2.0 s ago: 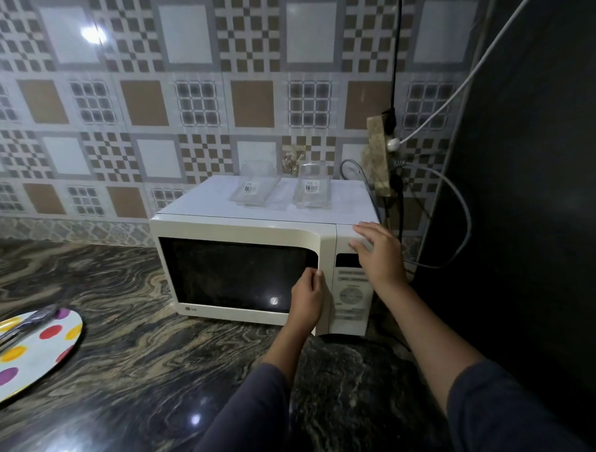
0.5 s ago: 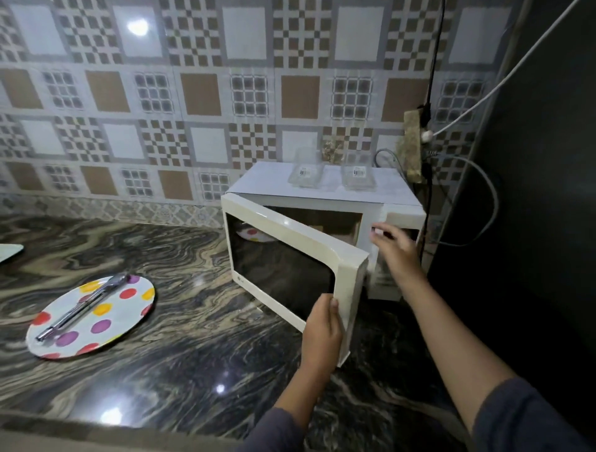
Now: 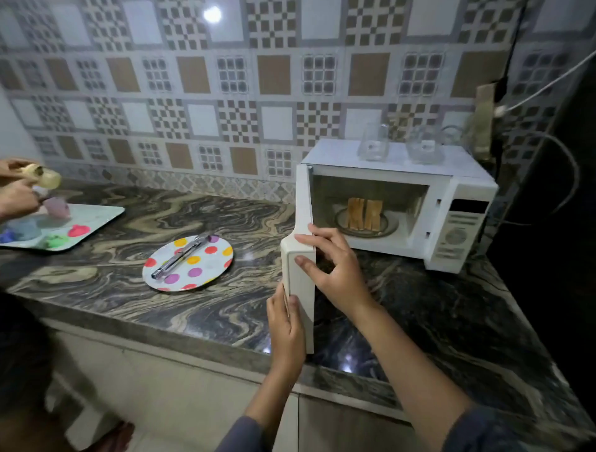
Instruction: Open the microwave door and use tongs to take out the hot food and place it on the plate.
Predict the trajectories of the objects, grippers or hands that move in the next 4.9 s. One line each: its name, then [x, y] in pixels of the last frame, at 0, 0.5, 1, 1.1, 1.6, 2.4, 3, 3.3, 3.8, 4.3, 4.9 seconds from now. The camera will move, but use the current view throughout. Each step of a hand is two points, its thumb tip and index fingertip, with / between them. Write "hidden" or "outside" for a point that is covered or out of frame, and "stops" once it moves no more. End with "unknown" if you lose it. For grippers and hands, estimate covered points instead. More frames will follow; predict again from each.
white microwave door with dark window: [302, 244] [273, 234] [276, 235] [274, 234] [259, 238] stops
white polka-dot plate: [188, 262] [188, 262] [188, 262] [188, 262] [188, 262] [192, 270] [149, 311] [108, 391] outside [360, 419] [367, 298]
left hand: [292, 294]/[287, 275] [214, 285]/[229, 283] [212, 286]/[227, 285] [202, 288]/[218, 288] [125, 270]/[137, 270] [145, 265]/[152, 263] [79, 316]/[94, 306] [16, 411]/[34, 397] outside [287, 395]/[294, 368] [323, 284]/[323, 276]
right hand: [297, 256]/[294, 236] [215, 251]/[214, 223] [215, 251]/[214, 222] [209, 247]/[205, 218] [168, 267]/[173, 255] [220, 274]/[227, 272] [190, 316]/[200, 304] [162, 401]/[171, 375] outside outside/[459, 449] [414, 314]/[423, 306]

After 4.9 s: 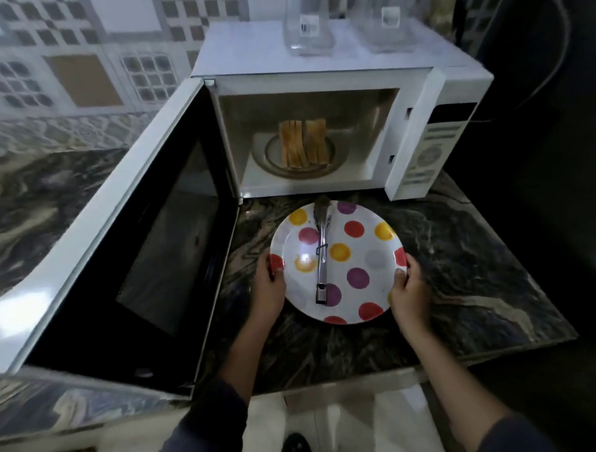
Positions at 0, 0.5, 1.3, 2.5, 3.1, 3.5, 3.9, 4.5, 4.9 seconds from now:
metal tongs: [321, 252] [321, 252] [321, 248] [320, 217] [307, 176] [293, 164] [292, 155] [287, 159] [331, 208]
stack of toasted bread slices: [292, 144] [292, 144] [292, 144] [292, 144] [292, 144] [292, 144] [292, 137] [287, 144] [328, 191]
left hand: [280, 263]/[276, 249] [280, 263]/[271, 249] [282, 271]/[276, 263] [299, 195]/[313, 199] [266, 277]/[252, 253] stops
right hand: [399, 269]/[405, 254] [386, 250]/[389, 247] [313, 241]/[319, 238] [333, 247]/[327, 245] [301, 190]/[326, 180] [286, 176]/[302, 172] [278, 161]/[305, 148] [289, 170]/[299, 172] [325, 226]/[343, 215]

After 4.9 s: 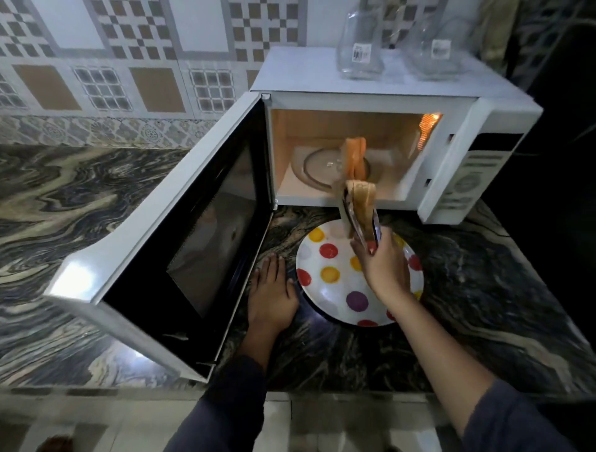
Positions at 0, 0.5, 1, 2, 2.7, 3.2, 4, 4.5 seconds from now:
metal tongs: [361, 222] [402, 269] [401, 265] [376, 189] [355, 167] [346, 214] [369, 266] [378, 310]
stack of toasted bread slices: [360, 205] [404, 255] [401, 255] hidden [397, 253] stops
stack of toasted bread slices: [355, 158] [355, 158] [355, 158] [355, 158] [358, 153] [346, 189] [370, 249] [386, 262]
right hand: [354, 237]/[373, 230] [393, 284]/[419, 280] [392, 281]/[418, 278] [364, 207]/[398, 194] [353, 181]/[359, 181] [343, 231]/[359, 223] [364, 282]/[386, 275] [365, 331]/[400, 307]

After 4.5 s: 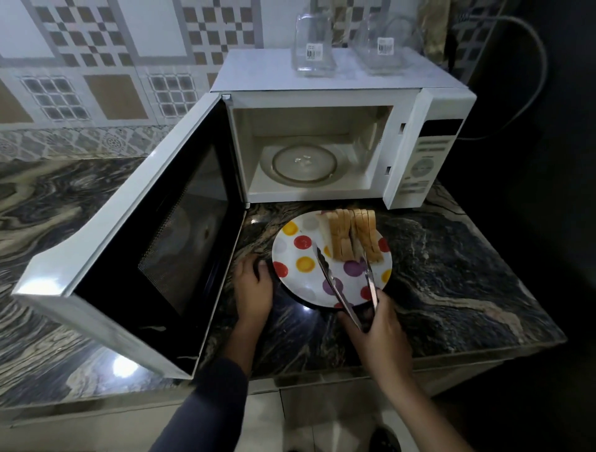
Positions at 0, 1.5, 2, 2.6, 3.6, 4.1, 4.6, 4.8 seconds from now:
white polka-dot plate: [332, 258] [332, 258] [332, 258] [332, 258] [332, 258] [334, 259] [338, 265] [342, 266]
metal tongs: [350, 289] [311, 187] [297, 188] [312, 240] [326, 259] stops
stack of toasted bread slices: [340, 235] [340, 235] [340, 235] [340, 235] [339, 234] [340, 251] stops
left hand: [261, 262]/[256, 253] [290, 164]/[298, 166] [269, 163]/[278, 166] [272, 225]/[274, 224] [269, 263]/[271, 258] [278, 264]/[278, 263] [279, 267]/[276, 260] [282, 268]/[281, 262]
right hand: [340, 311]/[370, 285] [347, 229]/[350, 214] [328, 224]/[326, 205] [302, 243]/[310, 244] [343, 218]/[340, 218] [384, 246]/[384, 247] [392, 245]/[387, 243] [395, 246]/[387, 244]

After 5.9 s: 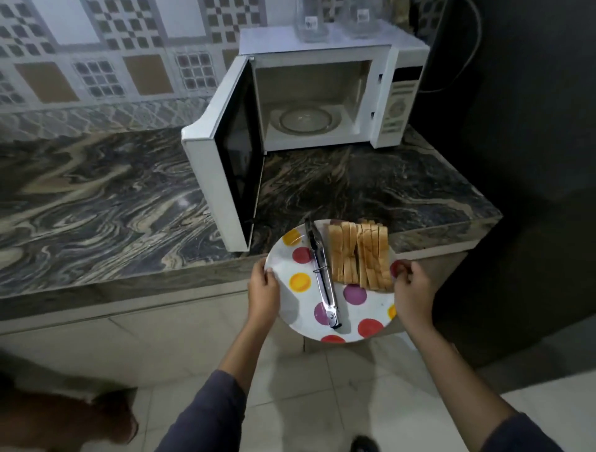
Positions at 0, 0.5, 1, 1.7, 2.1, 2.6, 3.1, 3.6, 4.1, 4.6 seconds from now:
white microwave door with dark window: [233, 149] [233, 149] [233, 149] [233, 149] [233, 149] [233, 149] [201, 128] [274, 143] [311, 119] [314, 104]
white polka-dot plate: [332, 281] [266, 352] [171, 368] [155, 246] [172, 235] [173, 231] [160, 221] stops
left hand: [268, 268]/[271, 259] [176, 371]/[186, 357] [45, 421]/[55, 400] [62, 242]/[72, 235] [88, 229]/[99, 223] [94, 220]/[100, 213] [176, 99]/[184, 89] [283, 90]/[293, 91] [347, 64]/[347, 59] [346, 58]/[344, 47]
right hand: [403, 270]/[395, 267] [338, 336]/[330, 329] [232, 329]/[222, 330] [185, 213]/[185, 218] [197, 206]/[193, 210] [184, 195]/[191, 194] [158, 118]/[160, 93] [300, 124]/[307, 116] [395, 78]/[397, 64] [387, 69]/[388, 50]

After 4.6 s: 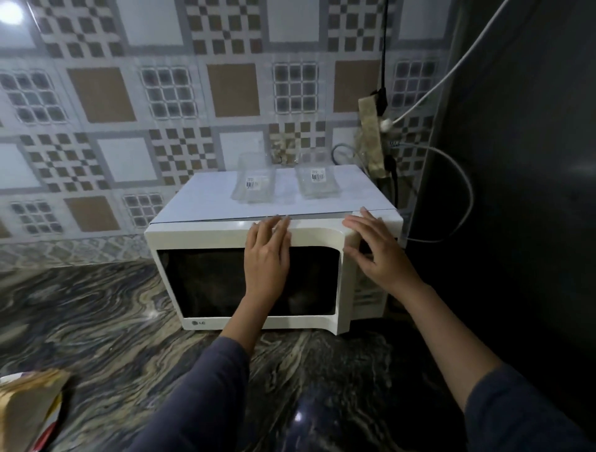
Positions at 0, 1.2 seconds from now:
left hand: [285, 232]/[285, 216] [344, 270]/[344, 285]
right hand: [344, 246]/[344, 221] [344, 235]/[363, 211]

